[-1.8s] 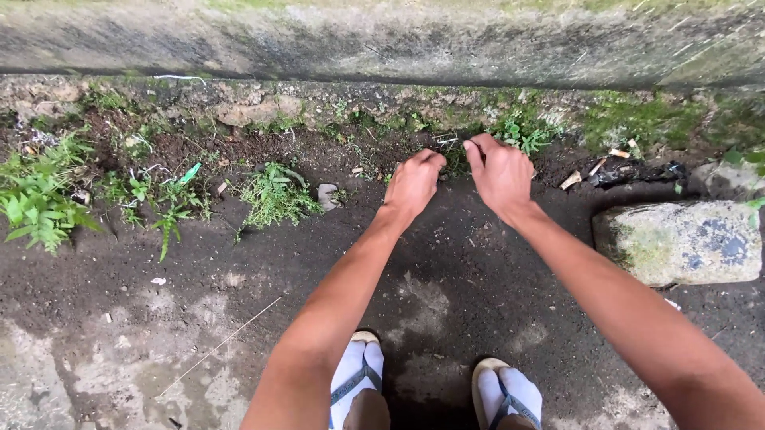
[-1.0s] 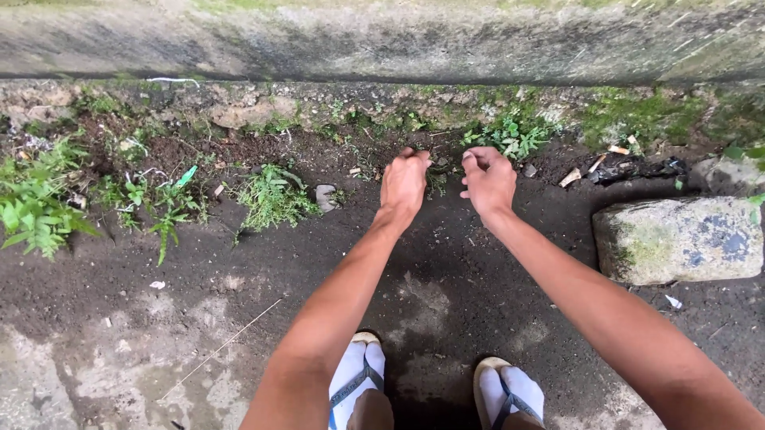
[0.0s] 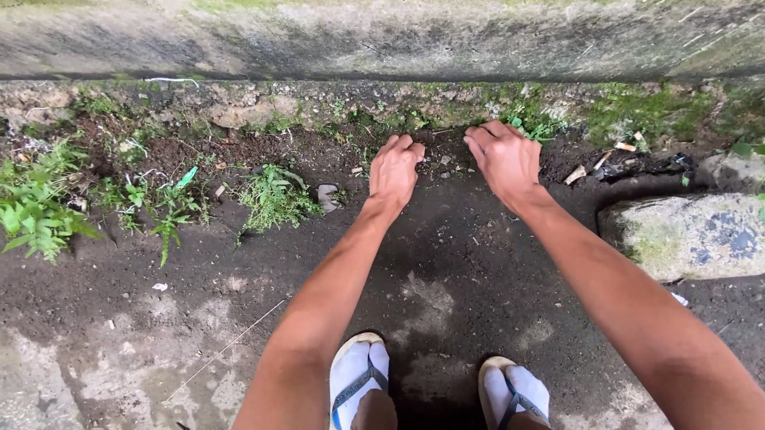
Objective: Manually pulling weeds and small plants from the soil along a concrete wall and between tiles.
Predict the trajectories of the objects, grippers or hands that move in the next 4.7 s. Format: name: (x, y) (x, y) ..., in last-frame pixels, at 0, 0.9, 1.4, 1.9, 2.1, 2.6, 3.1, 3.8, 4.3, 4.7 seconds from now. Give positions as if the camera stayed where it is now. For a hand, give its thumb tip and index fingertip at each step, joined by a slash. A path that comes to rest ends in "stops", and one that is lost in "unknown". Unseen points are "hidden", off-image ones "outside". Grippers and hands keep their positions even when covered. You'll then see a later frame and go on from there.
small broad-leaved weed clump: (531, 127) (531, 127) (531, 127) (531, 127) (531, 127) (531, 127) (531, 127) (506, 138) (500, 171) (502, 162)
left hand: (405, 165)/(415, 161) (409, 159)/(413, 155) (391, 158)/(384, 152) (389, 154)/(392, 155) (350, 176)/(355, 176) (391, 198)/(403, 194) (452, 167)/(456, 160) (491, 147)/(480, 130) (491, 154)/(488, 135) (477, 172)/(482, 162)
right hand: (468, 141)/(469, 134) (433, 157)/(435, 140) (435, 150)/(438, 150) (412, 195)/(405, 174) (417, 192)/(419, 161) (434, 214)/(427, 207) (504, 151)/(523, 131) (509, 141)/(503, 134) (499, 178)/(492, 167) (513, 157)/(502, 152)

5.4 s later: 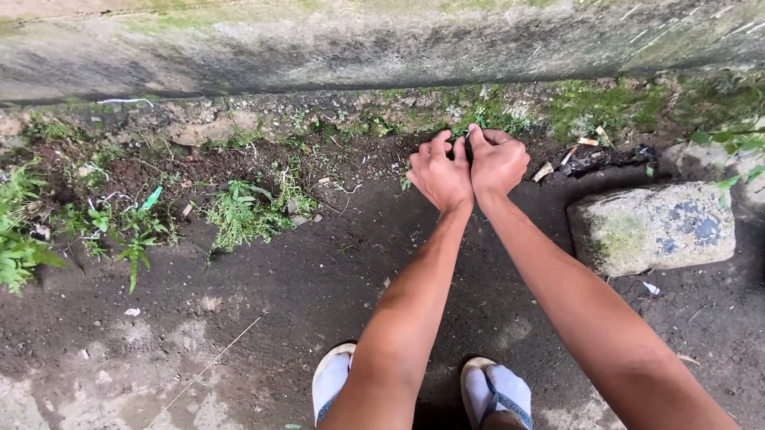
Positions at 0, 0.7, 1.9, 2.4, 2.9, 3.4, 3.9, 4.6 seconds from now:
small broad-leaved weed clump: (458, 146) (438, 172) hidden (381, 177) (293, 194) (330, 182) stops
left hand: (461, 141)/(452, 136) (425, 169)/(428, 151) (431, 191)/(440, 189) (433, 197)/(444, 181) (342, 201)/(346, 192) (326, 238)/(329, 227) (453, 201)/(462, 191) (642, 202)/(654, 186)
right hand: (473, 130)/(478, 133) (460, 182)/(456, 177) (504, 137)/(508, 136) (477, 179)/(471, 163) (434, 180)/(424, 167) (354, 231)/(339, 231) (491, 206)/(479, 196) (686, 199)/(680, 196)

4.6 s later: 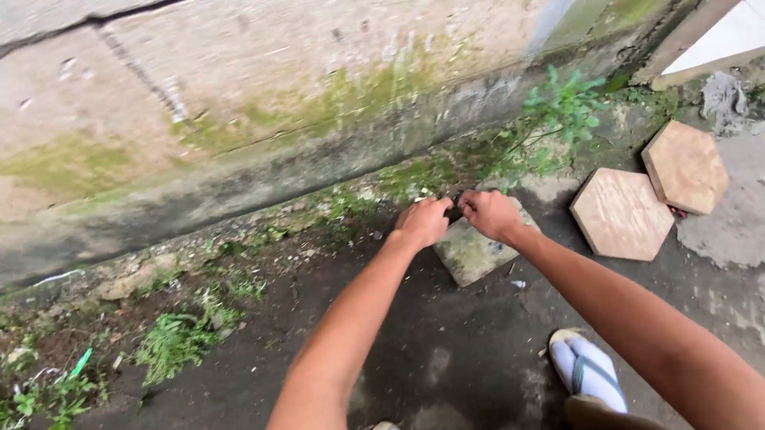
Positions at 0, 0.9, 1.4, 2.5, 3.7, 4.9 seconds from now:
tall leafy weed with long stem: (550, 119) (550, 119) (611, 159) (591, 206) (586, 227) (414, 238)
left hand: (447, 218)/(453, 207) (449, 210)/(450, 209) (464, 185)/(456, 185) (486, 181)/(482, 187) (481, 184)/(484, 186) (490, 180)/(489, 189)
right hand: (466, 207)/(467, 208) (492, 176)/(489, 179) (487, 180)/(485, 179) (493, 187)/(491, 188) (509, 191)/(503, 188) (486, 180)/(479, 177)

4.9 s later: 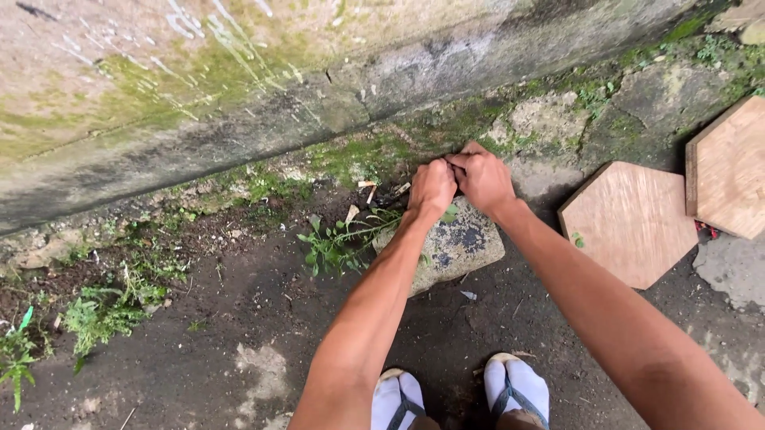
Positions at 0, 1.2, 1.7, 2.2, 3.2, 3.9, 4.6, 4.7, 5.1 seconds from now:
tall leafy weed with long stem: (353, 236) (348, 251) (343, 257) (406, 262) (297, 292) (272, 240) (125, 251) (130, 259) (156, 270)
left hand: (452, 177)/(453, 184) (451, 181)/(450, 190) (437, 184)/(440, 194) (426, 167)/(441, 171) (402, 197)/(403, 207) (372, 211)/(380, 206) (240, 260)/(244, 243) (234, 268)/(234, 244) (323, 259)/(326, 233)
right hand: (453, 169)/(446, 164) (459, 176)/(454, 171) (445, 174)/(441, 180) (437, 170)/(436, 177) (411, 178)/(412, 178) (404, 201)/(406, 201) (323, 241)/(324, 238) (320, 243)/(324, 240) (343, 222)/(322, 214)

